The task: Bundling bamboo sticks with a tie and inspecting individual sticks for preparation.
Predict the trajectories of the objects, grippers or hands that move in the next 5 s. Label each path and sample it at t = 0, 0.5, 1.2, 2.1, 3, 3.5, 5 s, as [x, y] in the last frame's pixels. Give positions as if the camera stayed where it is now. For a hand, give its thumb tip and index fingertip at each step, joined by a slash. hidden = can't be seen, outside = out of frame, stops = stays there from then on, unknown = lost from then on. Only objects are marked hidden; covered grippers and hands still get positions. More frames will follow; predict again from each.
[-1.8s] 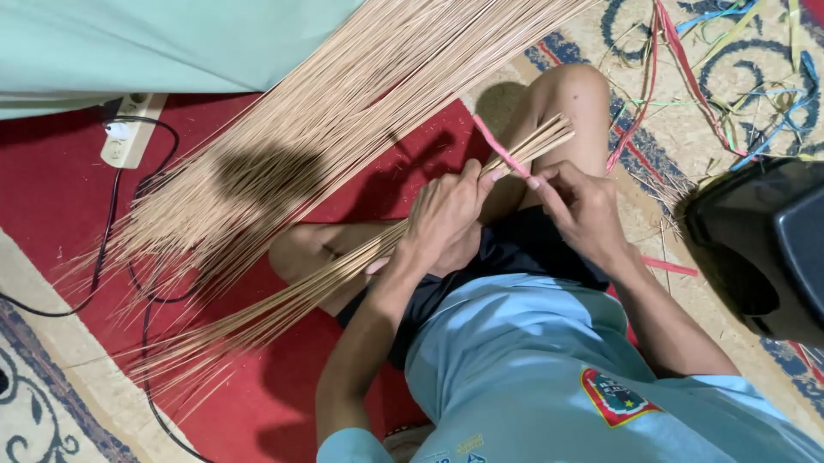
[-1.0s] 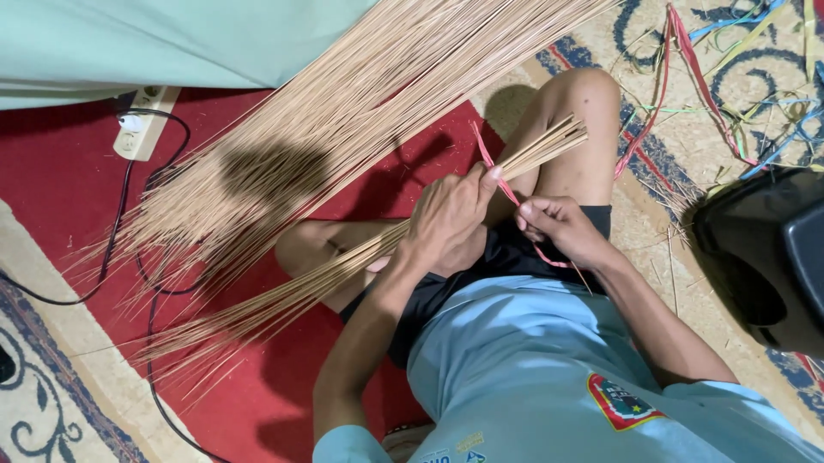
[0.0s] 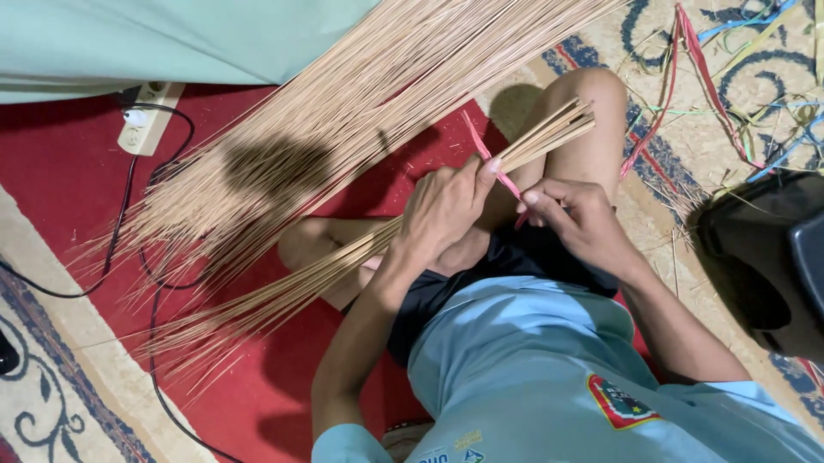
small bundle of bamboo sticks: [371, 243] [372, 245] [385, 270] [398, 267] [383, 272] [401, 280] [397, 268]
pink plastic tie: [505, 180] [510, 189] [514, 179] [528, 211] [516, 199] [556, 233] [528, 197]
left hand: [499, 169]/[484, 177] [501, 175]/[488, 187] [509, 193]/[496, 222] [522, 193]/[516, 229] [507, 180]/[498, 217] [552, 229]/[533, 259] [537, 182]/[540, 196]
right hand: [526, 195]/[523, 219] [528, 205]/[526, 223] [520, 199]/[541, 207] [545, 232]/[534, 248] [530, 225]/[534, 234] [568, 213]/[554, 218] [546, 201]/[547, 198]

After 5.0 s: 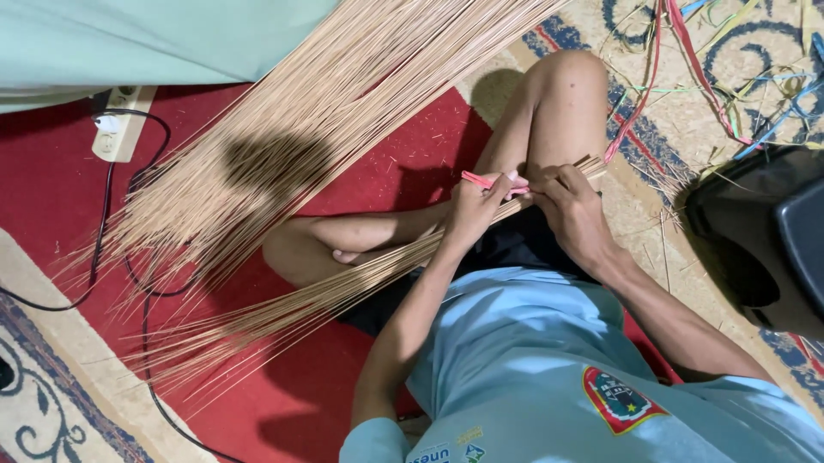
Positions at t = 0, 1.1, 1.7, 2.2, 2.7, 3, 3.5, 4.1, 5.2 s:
small bundle of bamboo sticks: [384, 268] [369, 257] [369, 249] [363, 251] [362, 255] [362, 247] [366, 257] [372, 254] [365, 255]
pink plastic tie: [512, 189] [515, 184] [508, 189] [501, 193] [510, 205] [512, 189] [522, 184] [509, 173] [511, 181]
left hand: [521, 174]/[525, 188] [509, 204]/[508, 182] [507, 196]/[515, 200] [500, 202]/[510, 211] [504, 205]/[510, 212] [503, 200]/[502, 196] [522, 210]/[517, 218] [522, 206]/[516, 209] [510, 211]/[505, 217]
right hand: [531, 192]/[532, 188] [516, 191]/[515, 194] [524, 204]/[529, 154] [519, 208]/[515, 174] [521, 201]/[509, 185] [520, 178]/[516, 168] [523, 161]/[529, 155] [506, 180]/[511, 177] [509, 163]/[505, 158]

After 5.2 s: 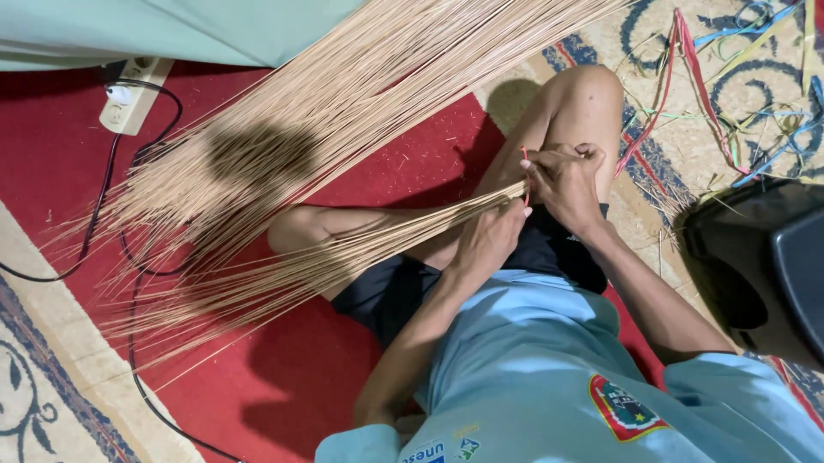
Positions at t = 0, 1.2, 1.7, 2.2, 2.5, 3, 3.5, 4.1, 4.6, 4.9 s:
pink plastic tie: [527, 184] [528, 189] [531, 196] [534, 192] [535, 200] [526, 207] [529, 206] [537, 205] [543, 199] [534, 199]
left hand: [524, 213]/[517, 218] [513, 187]/[511, 180] [532, 214]/[520, 202] [526, 197]/[518, 194] [532, 188]/[515, 205] [522, 183]/[510, 197] [519, 189]/[509, 200] [532, 197]/[541, 197] [533, 200]/[540, 189] [534, 197]/[536, 185]
right hand: [526, 167]/[522, 162] [521, 207]/[527, 203] [537, 188]/[537, 183] [543, 189]/[560, 188] [530, 188]/[553, 200] [530, 202]/[549, 210] [537, 204]/[557, 214] [542, 207]/[557, 211] [541, 202]/[547, 198] [536, 203]/[537, 201]

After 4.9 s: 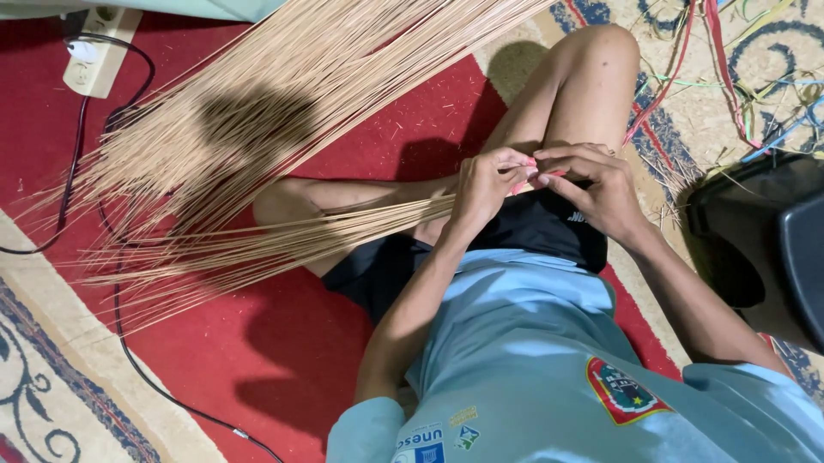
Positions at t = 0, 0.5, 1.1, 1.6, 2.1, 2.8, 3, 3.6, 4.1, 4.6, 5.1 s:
left hand: [534, 171]/[537, 158] [526, 170]/[541, 160] [533, 178]/[537, 158] [526, 169]/[536, 147] [527, 163]/[534, 157] [525, 168]/[525, 157] [529, 169]/[527, 162] [528, 173]/[533, 164] [530, 175]/[521, 165] [525, 172]/[527, 174] [527, 190]/[524, 193]
right hand: [537, 178]/[538, 176] [539, 175]/[539, 173] [532, 165]/[550, 165] [525, 163]/[534, 162] [539, 167]/[538, 161] [535, 170]/[537, 158] [541, 170]/[543, 163] [536, 171]/[535, 163] [536, 167]/[535, 163] [530, 176]/[543, 164] [538, 167]/[547, 157]

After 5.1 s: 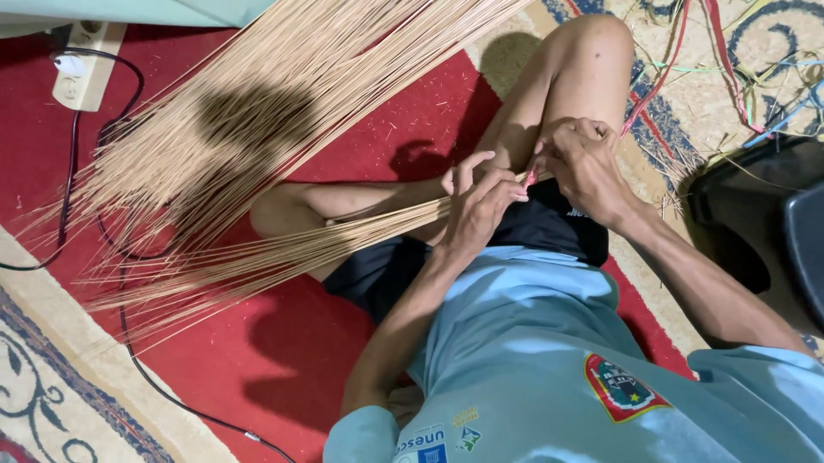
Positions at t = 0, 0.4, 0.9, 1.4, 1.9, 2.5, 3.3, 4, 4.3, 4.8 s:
small bundle of bamboo sticks: [367, 231] [366, 232] [368, 233] [371, 232] [371, 233] [369, 232] [367, 235] [364, 238] [362, 232] [338, 247]
left hand: [523, 190]/[520, 194] [527, 194]/[523, 193] [539, 187]/[517, 185] [524, 180]/[519, 182] [518, 190]/[512, 190] [531, 188]/[533, 178] [531, 184]/[536, 184] [530, 188]/[533, 194] [524, 201]/[525, 191] [450, 225]/[433, 199]
right hand: [534, 165]/[543, 154] [546, 157]/[549, 155] [538, 172]/[544, 154] [539, 168]/[543, 144] [534, 166]/[536, 146] [533, 164]/[540, 160] [530, 167]/[530, 159] [532, 157]/[534, 154] [530, 156]/[534, 149] [557, 171]/[566, 156]

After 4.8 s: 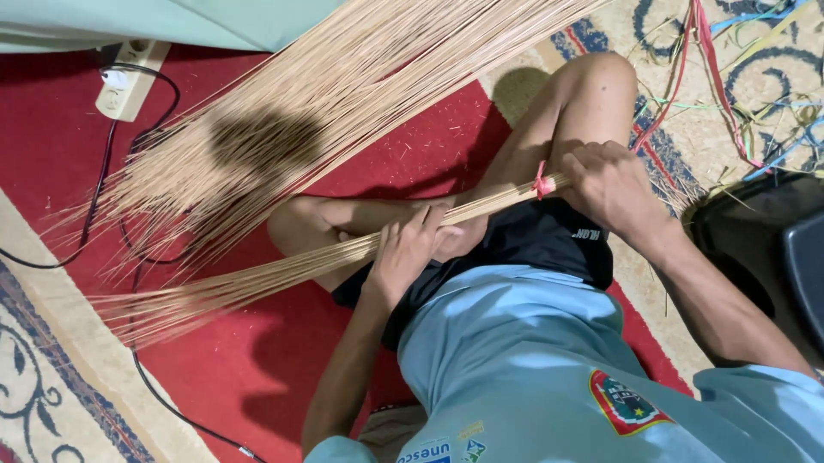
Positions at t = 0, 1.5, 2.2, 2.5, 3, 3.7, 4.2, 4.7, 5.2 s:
small bundle of bamboo sticks: [350, 251] [10, 456] outside outside outside outside outside outside outside
pink plastic tie: [542, 185] [267, 198] [194, 272] [189, 298] [233, 326] [230, 340] [214, 345] [213, 328] [213, 328]
left hand: [460, 233]/[444, 208] [245, 304]/[233, 302] [245, 294]/[235, 310] [242, 320]/[227, 328] [269, 347]/[255, 350] [264, 346]/[248, 347] [251, 337]/[229, 329] [214, 229]/[214, 227] [342, 133]/[331, 111]
right hand: [563, 188]/[573, 173] [322, 124]/[331, 130] [233, 192]/[246, 187] [226, 228]/[231, 217] [276, 268]/[284, 267] [268, 293]/[253, 286] [264, 277]/[244, 272] [306, 113]/[300, 113] [450, 73]/[449, 64]

